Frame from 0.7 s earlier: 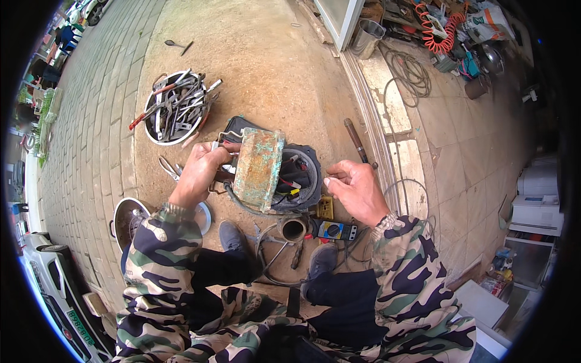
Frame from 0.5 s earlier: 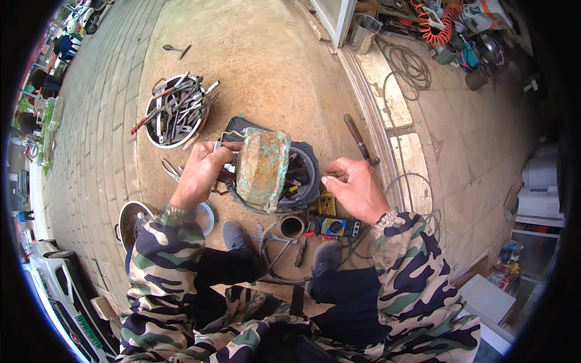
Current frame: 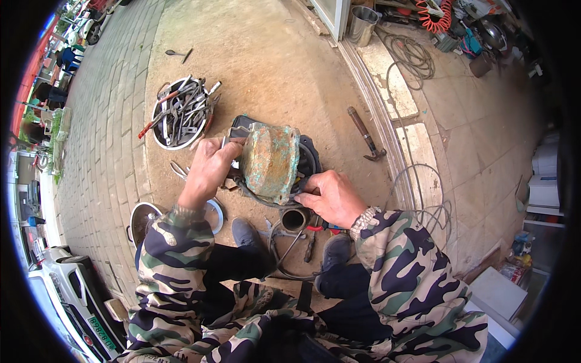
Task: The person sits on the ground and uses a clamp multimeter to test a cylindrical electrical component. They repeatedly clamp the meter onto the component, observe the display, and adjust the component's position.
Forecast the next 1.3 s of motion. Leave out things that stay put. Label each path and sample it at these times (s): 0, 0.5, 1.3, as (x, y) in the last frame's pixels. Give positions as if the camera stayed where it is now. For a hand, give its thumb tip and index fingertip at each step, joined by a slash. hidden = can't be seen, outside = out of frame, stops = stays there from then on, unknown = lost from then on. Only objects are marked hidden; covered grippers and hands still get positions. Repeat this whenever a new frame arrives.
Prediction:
left hand: (235, 148)/(246, 149) (239, 147)/(239, 161) (240, 150)/(250, 152)
right hand: (302, 197)/(308, 193) (294, 195)/(303, 187) (296, 184)/(300, 181)

